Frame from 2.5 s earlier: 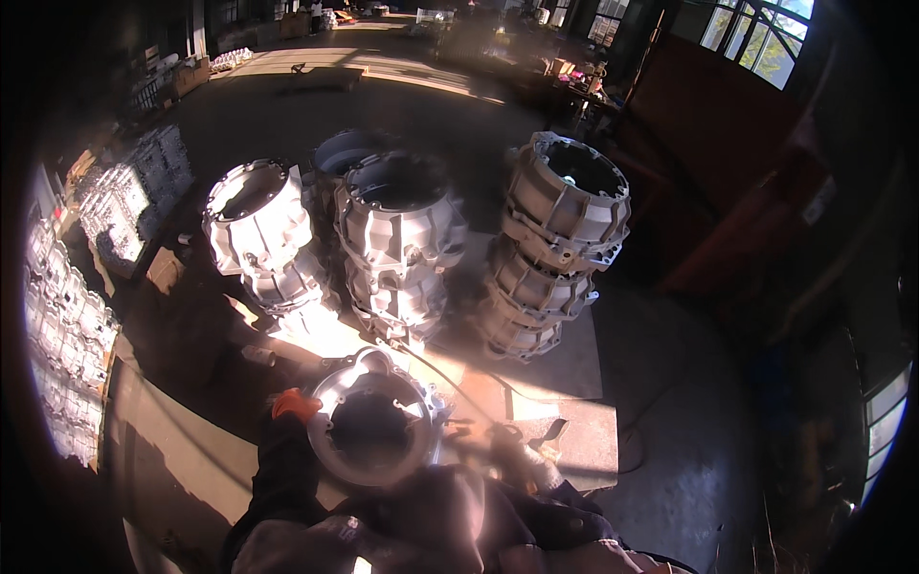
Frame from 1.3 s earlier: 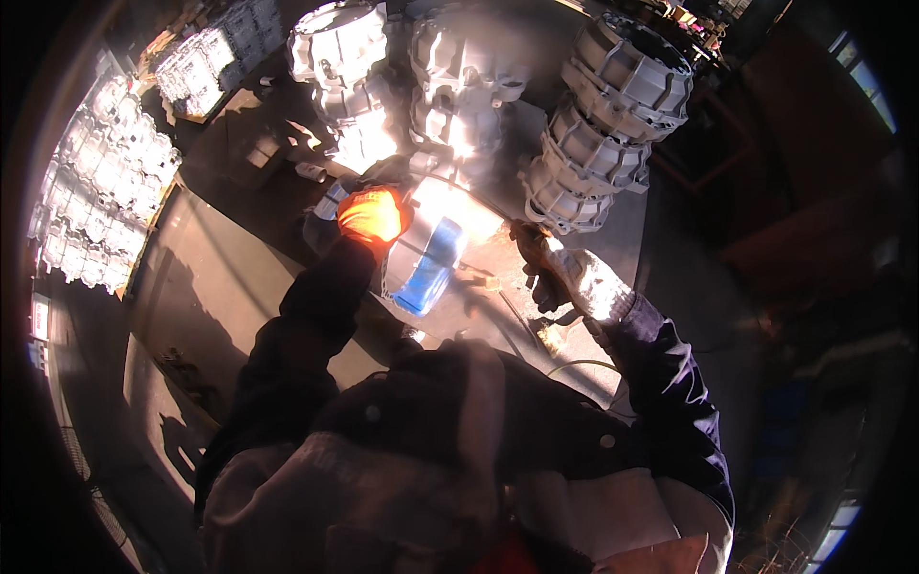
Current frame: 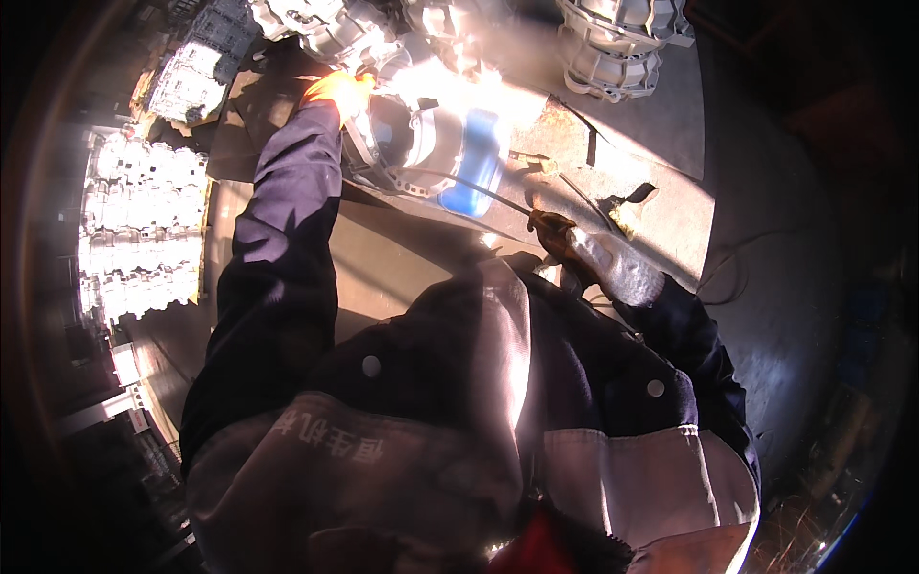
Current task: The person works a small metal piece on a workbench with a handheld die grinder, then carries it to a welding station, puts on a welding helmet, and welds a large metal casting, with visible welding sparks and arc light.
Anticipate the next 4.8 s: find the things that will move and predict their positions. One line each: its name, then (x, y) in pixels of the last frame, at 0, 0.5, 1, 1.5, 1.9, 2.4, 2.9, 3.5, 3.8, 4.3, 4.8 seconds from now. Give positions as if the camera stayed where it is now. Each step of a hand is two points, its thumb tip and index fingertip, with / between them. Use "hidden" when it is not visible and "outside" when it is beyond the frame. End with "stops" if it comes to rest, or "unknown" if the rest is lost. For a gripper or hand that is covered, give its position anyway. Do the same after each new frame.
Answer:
aluminum bell housing casting: (399, 132) (401, 132) (401, 132) (401, 139) (402, 133) (410, 134) (410, 131) (413, 128) stops
orange air tool with long curved nozzle: (554, 235) (542, 245) (552, 247) (547, 243) (539, 234) (539, 213) (546, 195) (556, 176) (565, 204) (564, 222) (566, 222)
left hand: (370, 78)/(349, 93) (372, 75)/(349, 88) (370, 72)/(347, 86) (357, 78)/(342, 92) (357, 83)/(341, 91) (372, 87)/(355, 86) (369, 88)/(355, 88) (370, 92)/(355, 96) (368, 95)/(354, 97) (354, 99)/(353, 92) (362, 95)/(340, 69)
right hand: (564, 237)/(544, 230) (542, 226)/(529, 237) (558, 244)/(545, 265) (549, 232)/(536, 262) (536, 239)/(533, 254) (544, 207)/(532, 230) (543, 178)/(530, 207) (566, 163)/(542, 193) (576, 201)/(549, 212) (581, 195)/(554, 192) (569, 195)/(550, 184)

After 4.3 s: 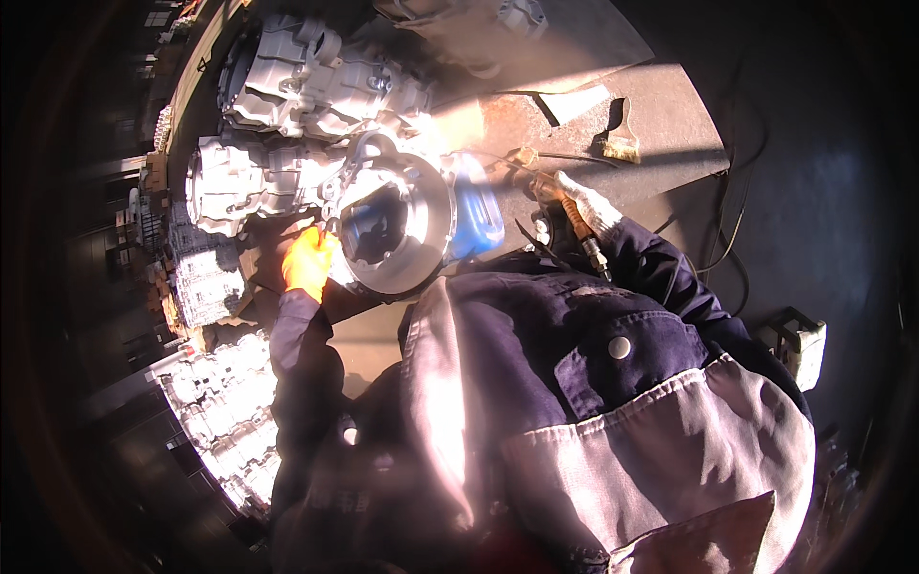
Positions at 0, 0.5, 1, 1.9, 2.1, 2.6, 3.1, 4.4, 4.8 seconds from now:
orange air tool with long curved nozzle: (563, 205) (563, 206) (572, 207) (565, 215) (566, 214) (569, 219) (564, 218) (569, 210) (567, 236)
left hand: (327, 240)/(323, 234) (330, 235)/(298, 227) (331, 225)/(306, 211) (334, 226)/(311, 208) (334, 226)/(312, 207) (331, 226)/(310, 210) (333, 226)/(311, 209) (330, 228)/(308, 213) (327, 221)/(302, 213)
right hand: (558, 172)/(536, 186) (546, 182)/(526, 183) (558, 209)/(539, 195) (542, 245)/(530, 222) (542, 235)/(526, 213) (547, 251)/(548, 242) (544, 244)/(524, 198) (547, 234)/(536, 203) (548, 235)/(540, 222)

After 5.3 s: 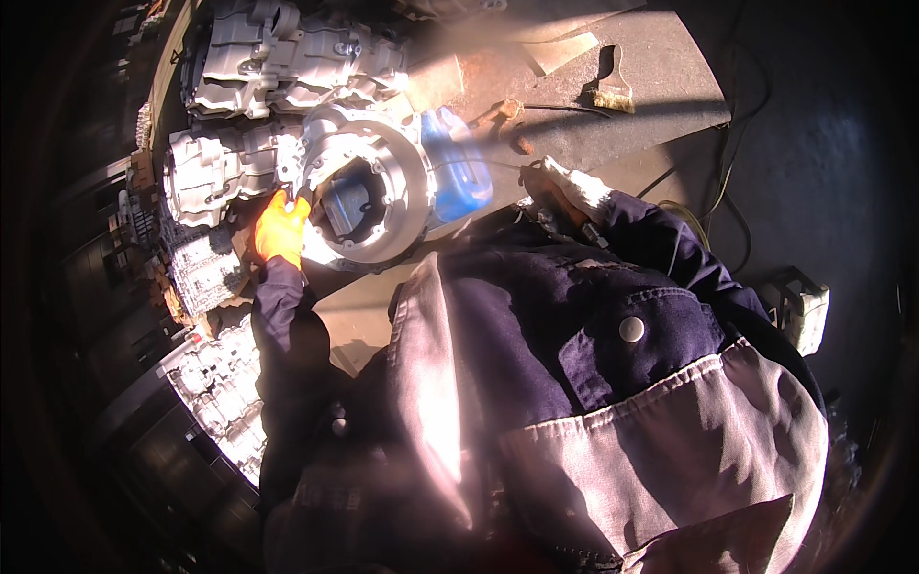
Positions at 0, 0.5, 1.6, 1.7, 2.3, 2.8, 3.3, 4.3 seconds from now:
orange air tool with long curved nozzle: (556, 192) (557, 193) (550, 198) (571, 212) (576, 215) (571, 213) (572, 212) (564, 208)
right hand: (536, 195)/(525, 182) (531, 192)/(520, 183) (543, 165)/(521, 191) (569, 192)/(560, 212) (565, 192)/(556, 215) (562, 189)/(553, 212) (564, 186)/(554, 209) (552, 173)/(539, 200)

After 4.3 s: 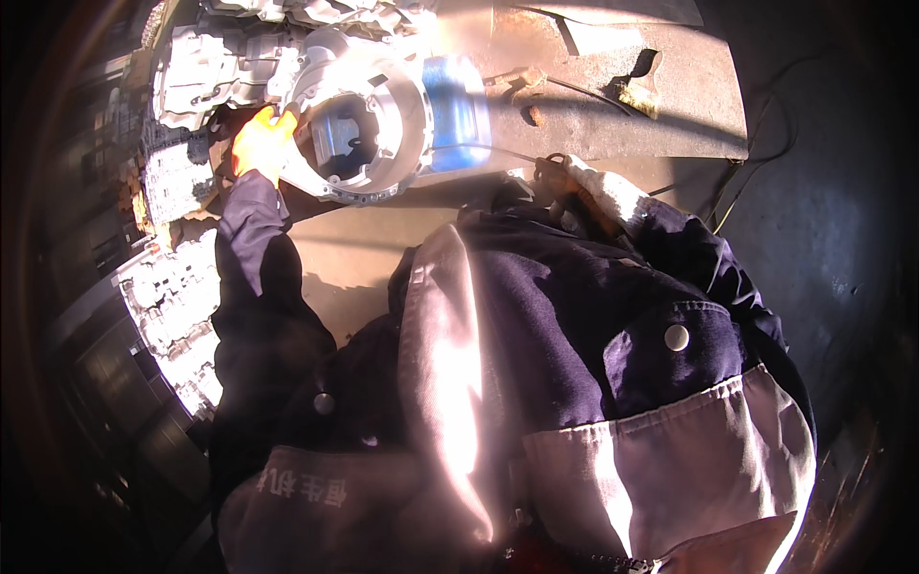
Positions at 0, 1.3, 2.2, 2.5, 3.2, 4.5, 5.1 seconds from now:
aluminum bell housing casting: (355, 123) (356, 120) (349, 123) (342, 122) (358, 132) (469, 512) (511, 482)
orange air tool with long curved nozzle: (570, 188) (558, 169) (576, 151) (544, 72) (587, 107) (376, 322) (433, 309)
left hand: (290, 114)/(269, 112) (278, 119)/(267, 109) (279, 110)/(287, 118) (266, 113)/(272, 126) (425, 105)/(410, 107) (498, 522)/(493, 519) (526, 456)/(525, 461)
right hand: (570, 150)/(545, 173) (547, 144)/(537, 159) (566, 113)/(560, 148) (549, 48)/(534, 80) (567, 62)/(564, 92) (357, 335)/(386, 330) (405, 305)/(427, 309)

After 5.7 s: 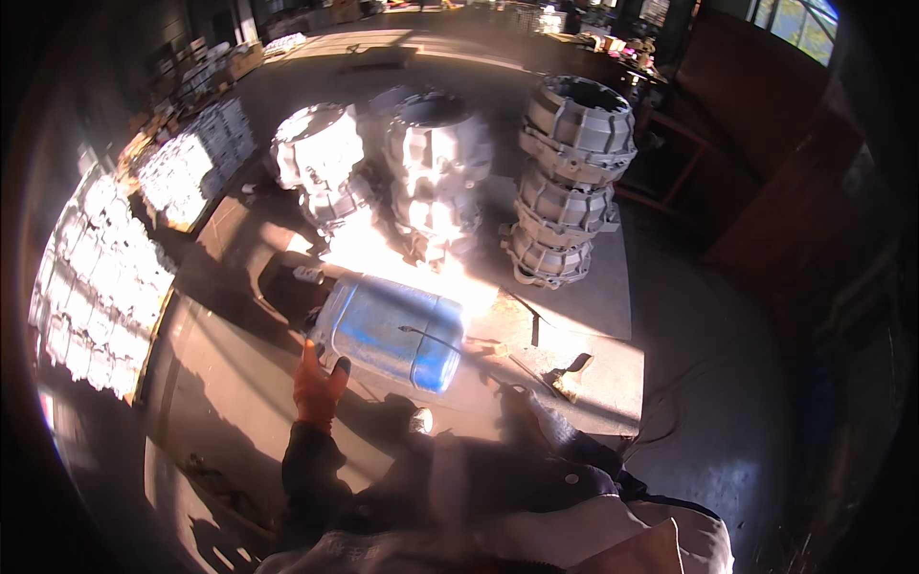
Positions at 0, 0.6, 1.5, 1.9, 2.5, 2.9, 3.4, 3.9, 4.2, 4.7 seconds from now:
aluminum bell housing casting: (435, 141) (438, 142) (364, 140) (388, 254) (400, 328) (393, 326) (391, 327) (391, 327) (396, 322) (395, 318)
orange air tool with long curved nozzle: (520, 406) (546, 457) (530, 427) (550, 400) (462, 346) (448, 338) (450, 330) (530, 359) (479, 322) (550, 372)
left hand: (343, 365)/(311, 336) (468, 118)/(458, 96) (322, 100)/(331, 100) (363, 227)/(366, 223) (404, 362)/(398, 350) (405, 354)/(396, 332) (343, 427)/(332, 421) (359, 452)/(346, 445) (410, 345)/(388, 322) (419, 343)/(412, 316)
right hand: (528, 401)/(507, 409) (554, 462)/(547, 445) (526, 427)/(519, 416) (571, 388)/(535, 386) (434, 319)/(449, 316) (396, 315)/(419, 316) (404, 325)/(427, 336) (529, 348)/(541, 379) (469, 312)/(483, 335) (543, 360)/(538, 377)

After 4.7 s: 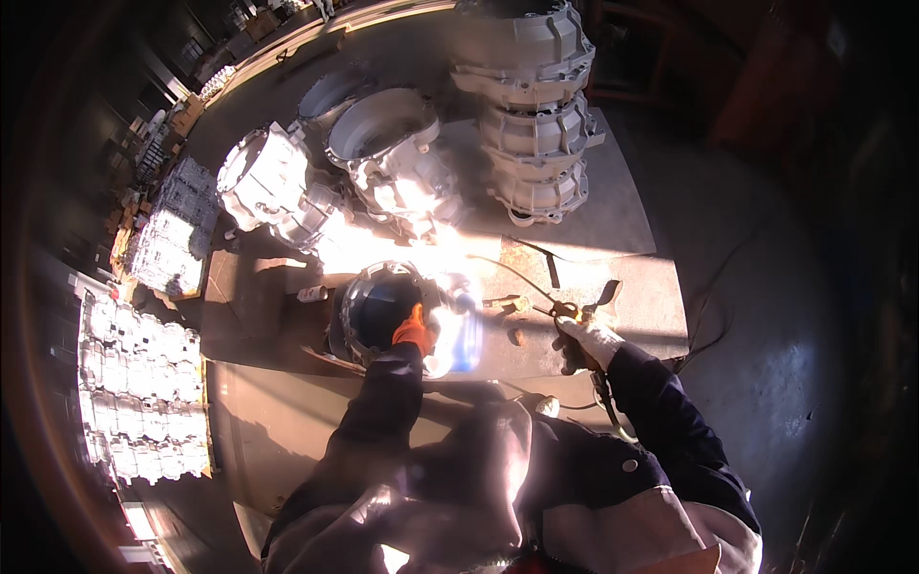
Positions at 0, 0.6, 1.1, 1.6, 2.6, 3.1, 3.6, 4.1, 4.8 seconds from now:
left hand: (435, 330)/(419, 304) (405, 347)/(396, 335) (404, 347)/(393, 338) (397, 346)/(391, 339) stops

